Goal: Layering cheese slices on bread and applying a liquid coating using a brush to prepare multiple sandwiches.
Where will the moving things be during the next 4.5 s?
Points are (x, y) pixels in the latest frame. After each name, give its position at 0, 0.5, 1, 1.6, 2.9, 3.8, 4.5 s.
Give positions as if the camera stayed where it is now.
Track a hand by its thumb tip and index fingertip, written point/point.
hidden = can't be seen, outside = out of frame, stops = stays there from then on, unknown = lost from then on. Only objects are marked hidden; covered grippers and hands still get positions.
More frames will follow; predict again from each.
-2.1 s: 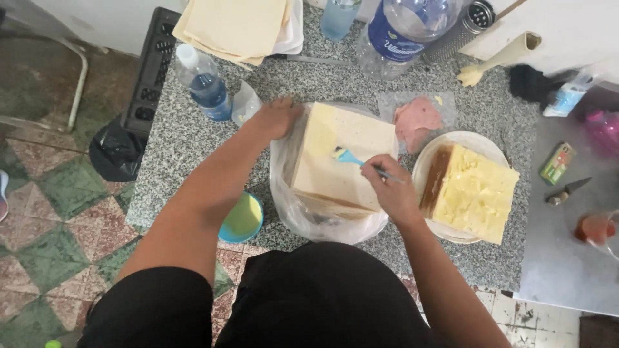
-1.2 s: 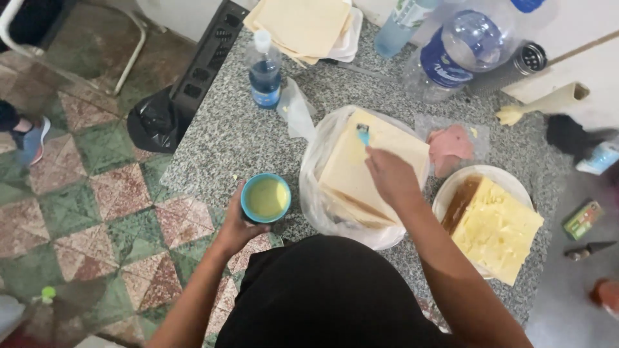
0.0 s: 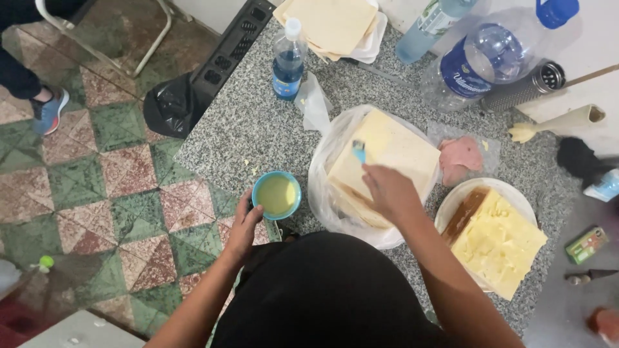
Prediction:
blue plastic cup: (277, 194) (276, 207) (282, 216) (318, 227) (274, 160) (261, 154) (262, 152)
light blue pastry brush: (362, 158) (394, 198) (443, 221) (365, 234) (364, 183) (352, 184) (370, 181)
left hand: (261, 206)/(252, 191) (264, 218)/(252, 205) (264, 222)/(259, 213) (306, 217)/(273, 194) (266, 157)/(255, 148) (252, 154)/(245, 146) (252, 151)/(245, 143)
right hand: (363, 177)/(363, 169) (409, 213)/(400, 202) (458, 231)/(446, 220) (375, 241)/(368, 230) (374, 196)/(370, 190) (353, 205)/(353, 198) (391, 184)/(381, 184)

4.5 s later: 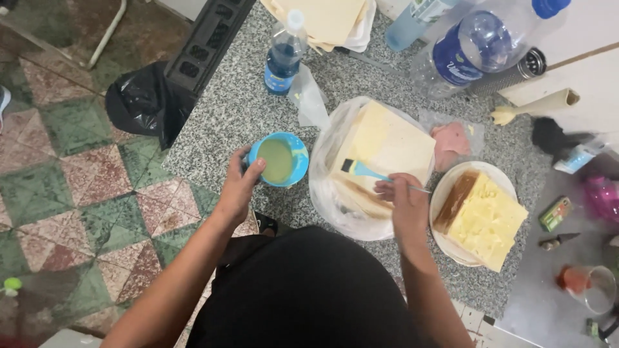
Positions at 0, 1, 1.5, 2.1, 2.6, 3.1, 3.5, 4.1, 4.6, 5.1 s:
blue plastic cup: (280, 159) (282, 164) (282, 164) (286, 162) (293, 161) (316, 159) (318, 156) (305, 158) stops
light blue pastry brush: (380, 177) (387, 167) (359, 158) (400, 191) (401, 185) (341, 164) (388, 166) (434, 137) (433, 132) (418, 119)
left hand: (264, 156)/(248, 146) (266, 162)/(252, 150) (264, 163)/(250, 152) (267, 160)/(254, 149) (278, 159)/(265, 148) (312, 157)/(282, 136) (312, 153)/(284, 135) (298, 155)/(271, 139) (289, 153)/(264, 138) (293, 151)/(267, 135)
right hand: (402, 179)/(391, 179) (383, 181)/(383, 167) (364, 186)/(359, 171) (399, 190)/(396, 185) (409, 184)/(401, 180) (334, 165)/(331, 163) (406, 167)/(401, 162) (438, 136)/(437, 135) (440, 131)/(437, 131) (416, 114)/(416, 122)

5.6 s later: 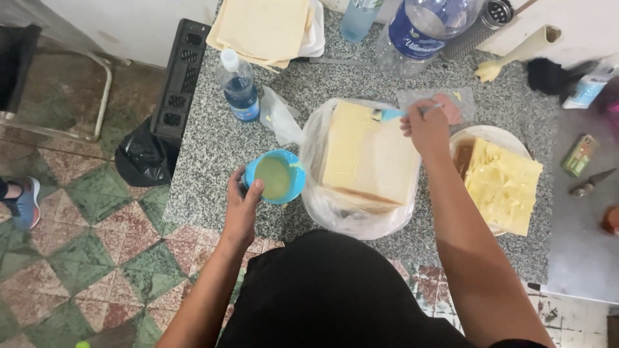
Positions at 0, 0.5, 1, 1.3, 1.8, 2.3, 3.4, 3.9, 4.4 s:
blue plastic cup: (277, 177) (280, 175) (279, 179) (275, 178) (280, 181) (282, 183) (299, 173) (304, 169) (298, 178)
light blue pastry brush: (403, 113) (367, 97) (381, 106) (404, 111) (386, 124) (388, 117) (322, 170) (366, 166) (436, 134)
left hand: (261, 178)/(242, 167) (264, 177)/(244, 166) (263, 180)/(244, 169) (260, 180)/(241, 169) (264, 183)/(245, 172) (266, 183)/(247, 171) (292, 176)/(264, 157) (296, 168)/(267, 151) (286, 178)/(261, 162)
right hand: (412, 108)/(409, 110) (362, 96)/(366, 101) (383, 103)/(380, 110) (402, 108)/(400, 111) (389, 128)/(388, 126) (397, 115)/(392, 111) (327, 180)/(326, 174) (384, 159)/(383, 159) (450, 134)/(452, 130)

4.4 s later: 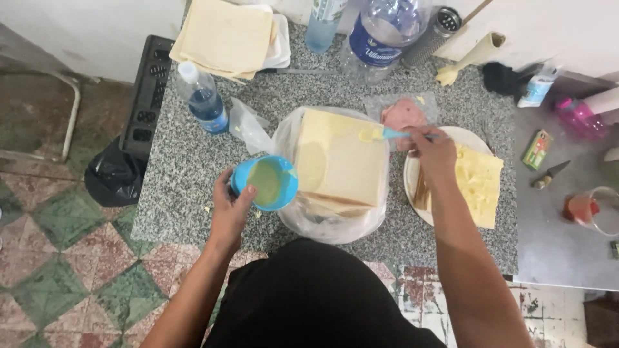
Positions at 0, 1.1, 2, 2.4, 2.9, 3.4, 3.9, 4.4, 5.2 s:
blue plastic cup: (267, 183) (262, 184) (250, 186) (254, 188) (253, 188) (255, 188) (256, 183) (272, 177) (272, 178)
light blue pastry brush: (401, 134) (388, 148) (402, 128) (395, 126) (411, 128) (400, 135) (377, 147) (288, 175) (410, 148)
left hand: (253, 183)/(229, 169) (246, 187)/(224, 173) (236, 192)/(214, 177) (238, 191)/(218, 175) (237, 192)/(217, 177) (238, 190)/(219, 175) (237, 186)/(218, 172) (269, 179)/(234, 155) (261, 179)/(233, 163)
right hand: (414, 133)/(416, 129) (394, 157)/(391, 152) (405, 128)/(405, 129) (399, 126)/(399, 127) (412, 127)/(414, 128) (401, 146)/(402, 138) (384, 160)/(380, 153) (295, 180)/(291, 177) (415, 157)/(412, 154)

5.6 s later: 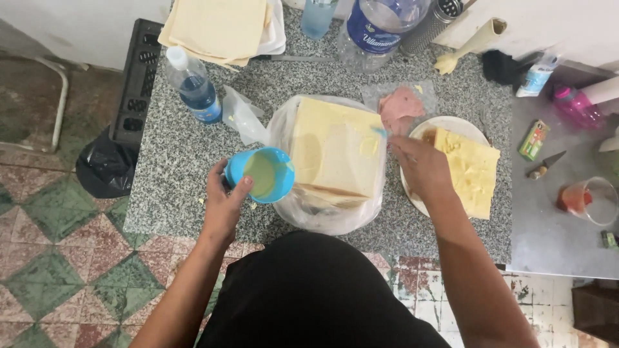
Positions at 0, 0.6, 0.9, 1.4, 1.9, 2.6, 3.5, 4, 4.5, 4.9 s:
blue plastic cup: (262, 175) (258, 176) (263, 176) (271, 178) (267, 181) (264, 180) (283, 170) (279, 172) (268, 172) (258, 174)
light blue pastry brush: (389, 136) (390, 152) (409, 117) (420, 134) (379, 174) (402, 152) (318, 168) (400, 164) (385, 165) (382, 188)
left hand: (251, 176)/(224, 160) (248, 179)/(221, 163) (252, 182)/(225, 165) (262, 182)/(233, 166) (258, 184)/(230, 169) (254, 183)/(227, 167) (280, 171)/(244, 146) (270, 172)/(241, 153) (254, 175)/(231, 160) (241, 177)/(221, 163)
right hand: (391, 153)/(387, 145) (397, 143)/(401, 152) (415, 119)/(411, 115) (428, 140)/(420, 136) (389, 172)/(383, 171) (406, 169)/(400, 160) (317, 166)/(312, 167) (408, 167)/(403, 166) (393, 192)/(388, 183) (394, 205)/(389, 197)

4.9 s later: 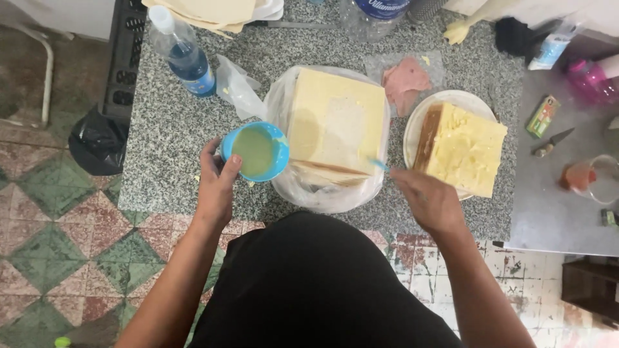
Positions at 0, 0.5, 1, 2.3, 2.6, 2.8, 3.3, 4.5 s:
blue plastic cup: (256, 152) (254, 153) (249, 153) (251, 152) (252, 153) (254, 154) (254, 154) (277, 151)
light blue pastry brush: (386, 167) (383, 180) (411, 165) (402, 179) (409, 183) (394, 179) (427, 186) (339, 148)
left hand: (239, 155)/(218, 140) (237, 156)/(216, 141) (231, 157)/(211, 142) (234, 154)/(212, 138) (233, 156)/(212, 140) (236, 157)/(215, 140) (234, 158)/(214, 141) (268, 153)/(236, 131)
right hand: (397, 184)/(393, 176) (394, 192)/(393, 188) (414, 168)/(410, 163) (413, 184)/(407, 181) (425, 187)/(419, 185) (412, 185)/(405, 183) (442, 191)/(437, 189) (350, 147)/(345, 141)

